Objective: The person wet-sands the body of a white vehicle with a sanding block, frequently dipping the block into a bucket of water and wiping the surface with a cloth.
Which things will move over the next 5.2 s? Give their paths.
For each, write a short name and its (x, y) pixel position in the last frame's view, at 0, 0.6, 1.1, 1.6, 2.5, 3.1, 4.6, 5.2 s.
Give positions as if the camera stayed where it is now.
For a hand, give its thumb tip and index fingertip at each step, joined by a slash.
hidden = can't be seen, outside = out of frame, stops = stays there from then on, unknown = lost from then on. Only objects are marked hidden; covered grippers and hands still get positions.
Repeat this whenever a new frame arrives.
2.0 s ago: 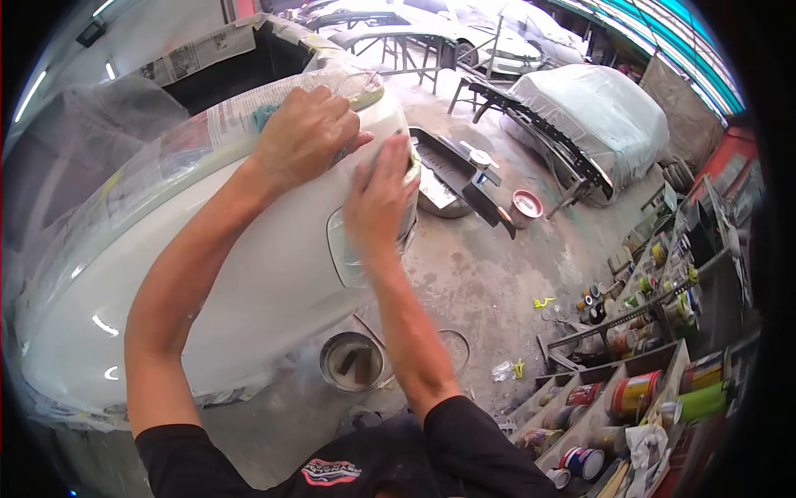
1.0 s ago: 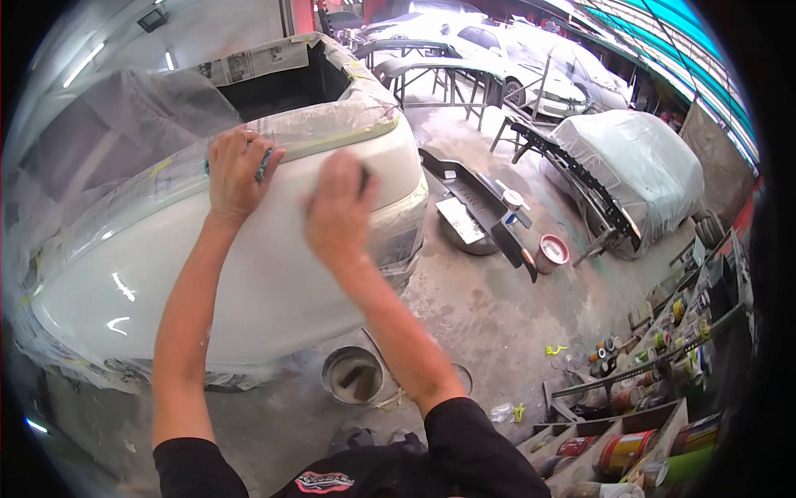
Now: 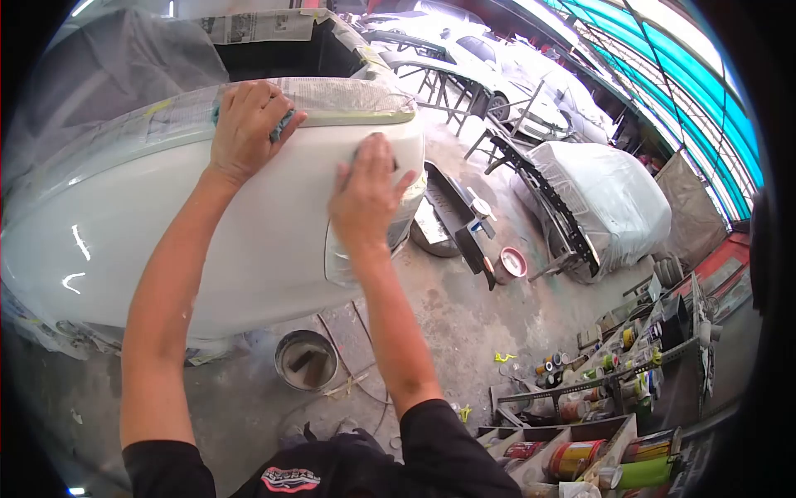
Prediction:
dark sanding block: (373, 162) (416, 149) (378, 143) (404, 148) (398, 148) (405, 143) (360, 162) (385, 172)
teal cloth: (264, 122) (261, 121) (264, 122) (266, 123) (266, 123) (268, 123) (281, 122) (280, 121)
right hand: (346, 160)/(381, 137) (401, 147)/(417, 125) (370, 169)/(366, 136) (387, 170)/(381, 140) (355, 134)/(392, 122) (386, 132)/(411, 122) (340, 170)/(382, 150) (339, 166)/(390, 173)

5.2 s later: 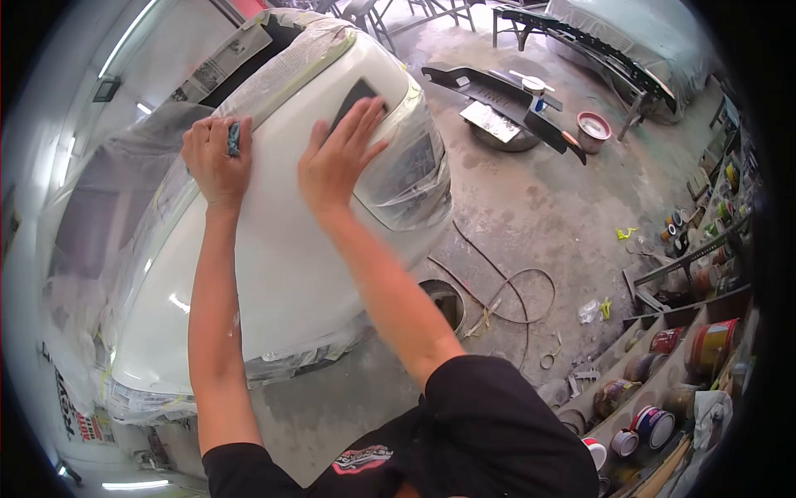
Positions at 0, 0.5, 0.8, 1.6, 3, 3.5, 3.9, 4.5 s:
dark sanding block: (356, 108) (344, 129) (355, 118) (356, 114) (357, 109) (368, 96) (365, 87) (372, 99)
right hand: (310, 133)/(362, 106) (322, 139)/(366, 113) (327, 131)/(373, 106) (328, 128)/(372, 103) (325, 123)/(374, 100) (337, 120)/(369, 84) (343, 114)/(365, 75) (344, 117)/(377, 84)

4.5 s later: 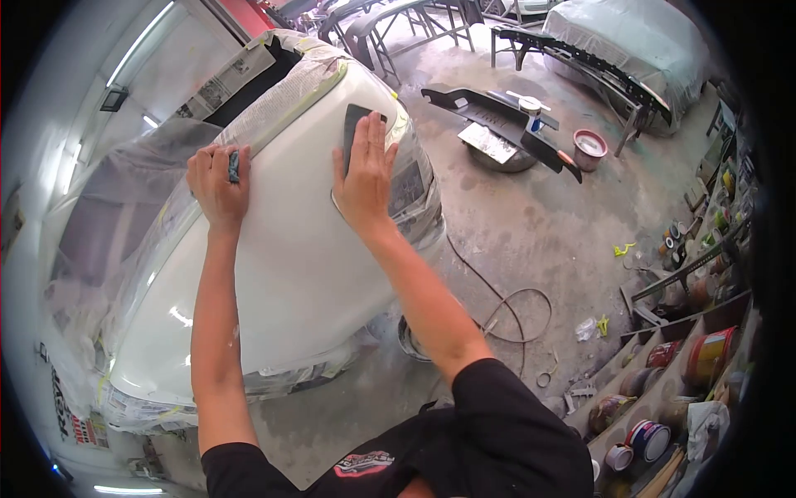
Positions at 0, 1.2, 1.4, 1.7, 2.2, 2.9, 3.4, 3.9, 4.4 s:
dark sanding block: (361, 129) (361, 124) (316, 179) (364, 116) (336, 144) (296, 188) (319, 146) (353, 113) (323, 151)
teal cloth: (230, 166) (231, 167) (205, 180) (209, 183) (289, 115) (209, 200) stops
left hand: (246, 148)/(232, 148) (250, 150)/(241, 151) (252, 155)/(242, 153) (252, 153)/(235, 158) (353, 98)/(341, 107) (222, 178)/(209, 183) stops
right hand: (335, 147)/(366, 115) (323, 149)/(364, 123) (300, 183)/(332, 152) (332, 136)/(364, 106) (312, 178)/(337, 140) (285, 203)/(309, 160) (295, 179)/(319, 134) (304, 152)/(344, 112) (301, 165)/(334, 125)

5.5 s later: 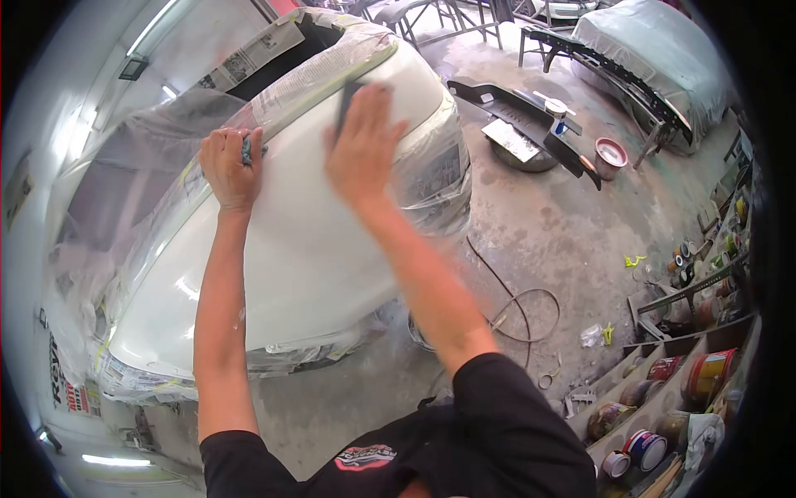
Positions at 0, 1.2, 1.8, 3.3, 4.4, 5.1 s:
dark sanding block: (359, 105) (402, 112) (395, 76) (345, 133) (374, 98) (418, 91)
teal cloth: (244, 151) (245, 153) (221, 158) (239, 154) stops
right hand: (320, 146)/(355, 102) (375, 118)/(417, 102) (374, 84)/(405, 59) (333, 148)/(364, 108) (331, 130)/(377, 95) (375, 99)/(427, 87)

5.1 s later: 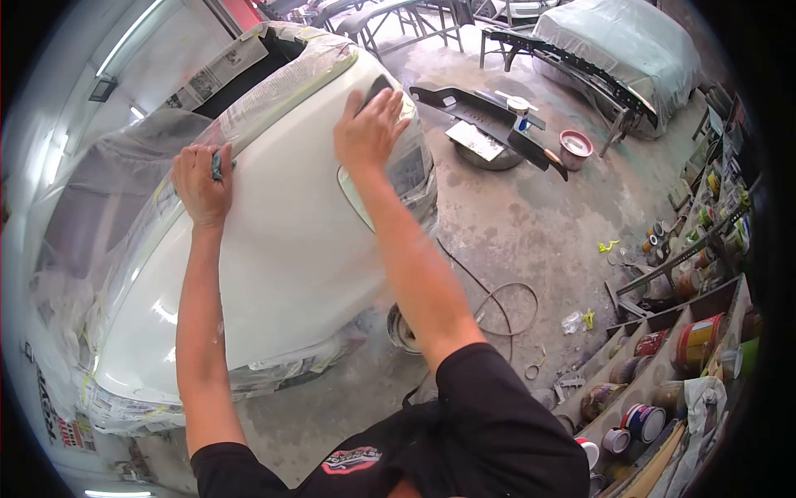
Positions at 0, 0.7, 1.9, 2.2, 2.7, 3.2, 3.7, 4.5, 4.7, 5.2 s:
dark sanding block: (377, 98) (387, 98) (317, 131) (355, 95) (382, 82) (343, 123) (360, 116) (369, 122) (387, 101) (371, 125)
right hand: (338, 108)/(386, 94) (355, 103)/(392, 96) (295, 153)/(323, 110) (310, 129)/(344, 88) (352, 97)/(383, 76) (307, 145)/(353, 123) (331, 122)/(376, 109) (356, 132)/(384, 105) (368, 125)/(394, 89) (355, 147)/(370, 108)

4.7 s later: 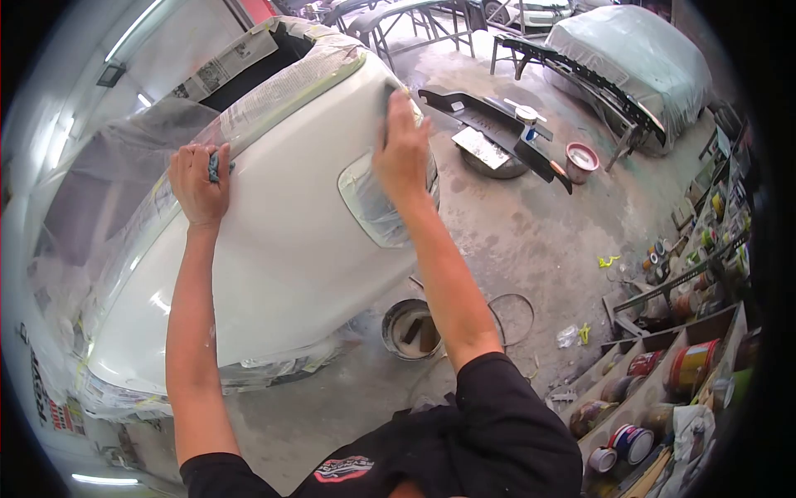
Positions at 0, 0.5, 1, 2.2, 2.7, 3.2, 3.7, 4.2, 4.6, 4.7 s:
dark sanding block: (393, 108) (374, 132) (304, 154) (367, 113) (332, 153) (349, 136) (356, 95) (360, 126) (288, 173) (357, 113)
right hand: (372, 132)/(401, 97) (358, 155)/(374, 115) (296, 177)/(308, 135) (334, 132)/(371, 103) (308, 163)/(354, 142) (325, 150)/(367, 129) (338, 127)/(368, 90) (343, 136)/(369, 96) (279, 205)/(286, 160) (323, 146)/(351, 105)

